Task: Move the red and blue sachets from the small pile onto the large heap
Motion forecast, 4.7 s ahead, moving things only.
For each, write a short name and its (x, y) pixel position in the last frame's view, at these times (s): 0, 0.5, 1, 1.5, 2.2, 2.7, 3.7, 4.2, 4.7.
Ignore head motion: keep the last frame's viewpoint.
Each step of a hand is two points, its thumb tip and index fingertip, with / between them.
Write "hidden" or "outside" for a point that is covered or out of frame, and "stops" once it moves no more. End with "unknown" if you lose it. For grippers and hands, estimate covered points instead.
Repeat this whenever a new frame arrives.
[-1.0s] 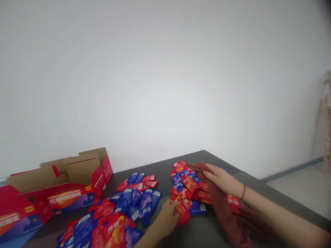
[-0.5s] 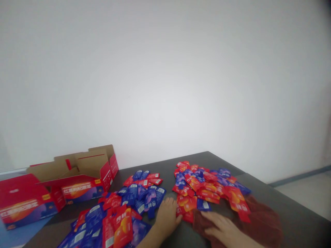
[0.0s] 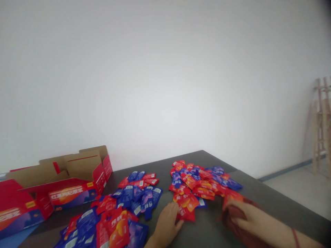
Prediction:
brown cloth: (239, 220) (253, 238) (243, 229) (245, 236) (250, 232) (261, 233) stops
red sachet: (187, 214) (186, 214) (176, 208) (189, 232) (192, 230) (189, 223) (189, 218) stops
red sachet: (233, 199) (235, 218) (233, 211) stops
left hand: (179, 224)/(181, 211) (178, 222)/(176, 212) (170, 216)/(168, 210) (184, 242)/(182, 230) (178, 236)/(184, 229) (182, 226)/(181, 223) (179, 214)/(181, 221) (178, 214)/(181, 220) (178, 214)/(181, 209)
right hand: (235, 223)/(225, 218) outside/(204, 236) (195, 206)/(191, 213) (199, 232)/(190, 229) (208, 239)/(201, 231) (198, 225)/(191, 223) (200, 216)/(193, 212) (202, 214)/(196, 211) (197, 215)/(189, 207)

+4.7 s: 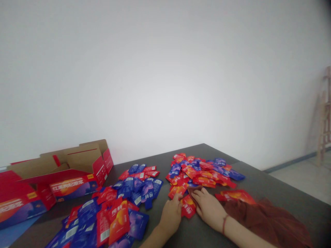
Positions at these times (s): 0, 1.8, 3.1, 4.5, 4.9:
red sachet: (188, 207) (186, 207) (183, 206) (195, 211) (150, 193)
left hand: (178, 204)/(182, 199) (171, 208)/(177, 210) (171, 209)/(177, 202) (193, 222)/(188, 204) (141, 190)/(145, 189)
right hand: (198, 204)/(190, 198) (201, 214)/(189, 200) (198, 211)/(189, 202) (203, 210)/(192, 203) (203, 211)/(193, 207)

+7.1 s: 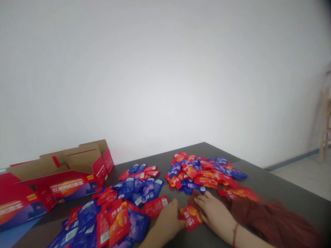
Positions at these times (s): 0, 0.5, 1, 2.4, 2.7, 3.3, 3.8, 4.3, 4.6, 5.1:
brown cloth: (266, 219) (267, 222) (269, 221) (262, 218) (262, 217) (261, 216) (260, 215) (264, 216) (264, 216) (261, 215)
red sachet: (191, 217) (195, 218) (189, 203) (188, 212) (192, 210) (192, 202) (195, 201) (190, 209) (192, 208) (189, 207)
left hand: (183, 226)/(180, 213) (183, 219)/(177, 225) (179, 207)/(178, 214) (182, 209)/(180, 217) (181, 211)/(179, 218) (181, 207)/(179, 215) (183, 210)/(182, 217) (182, 209)/(182, 216) stops
right hand: (202, 211)/(195, 206) (203, 203)/(201, 205) (199, 204)/(196, 207) (191, 215)/(183, 211) (196, 219)/(185, 218) (195, 217)/(188, 218) (191, 215)/(184, 216) (194, 209)/(186, 208) (201, 203)/(192, 202) (196, 214)/(186, 212)

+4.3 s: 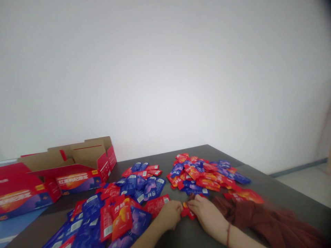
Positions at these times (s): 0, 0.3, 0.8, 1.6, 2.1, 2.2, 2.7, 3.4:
red sachet: (190, 209) (193, 208) (190, 207) (192, 206) (192, 202) (191, 197) (191, 214) (190, 213)
left hand: (182, 209)/(183, 216) (182, 209)/(181, 216) (181, 208)/(181, 215) (184, 206)/(181, 214) (177, 199)/(179, 208) (176, 195)/(178, 202) (186, 224)/(186, 212) (187, 223)/(186, 210)
right hand: (194, 209)/(186, 208) (202, 205)/(193, 203) (197, 215)/(186, 212) (197, 215)/(186, 212) (207, 202)/(200, 207) (212, 194)/(203, 194) (202, 217)/(191, 213) (195, 211)/(188, 213)

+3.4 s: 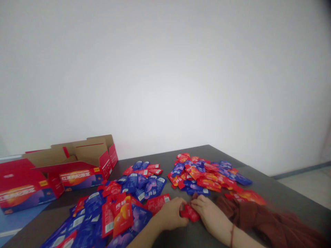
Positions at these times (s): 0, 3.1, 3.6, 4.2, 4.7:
brown cloth: (266, 223) hidden (251, 213) (216, 197) (200, 203)
red sachet: (190, 212) (150, 194) stops
red sachet: hidden (181, 184) (184, 188) (188, 192) (178, 195)
left hand: (187, 223)/(187, 209) (189, 198)/(189, 188) (195, 203)/(181, 183) (176, 205)/(185, 188) (181, 204)/(176, 196)

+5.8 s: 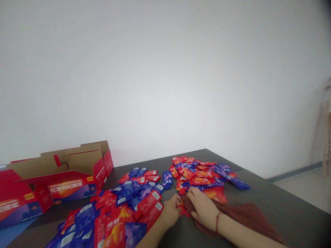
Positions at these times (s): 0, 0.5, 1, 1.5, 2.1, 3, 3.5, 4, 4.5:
brown cloth: (238, 219) (246, 221) (248, 221) (238, 219) (245, 220) (249, 219) (250, 222) (246, 220) (236, 217)
red sachet: (184, 208) (191, 206) (189, 207) (182, 209) hidden (194, 203) (190, 211) (187, 210) (181, 209)
right hand: (195, 210)/(189, 201) (203, 205)/(198, 202) (209, 217)/(199, 209) (204, 232)/(183, 214) (200, 211)/(191, 204) (212, 200)/(202, 192) (208, 216)/(196, 207) (200, 227)/(188, 222) (189, 207)/(184, 208)

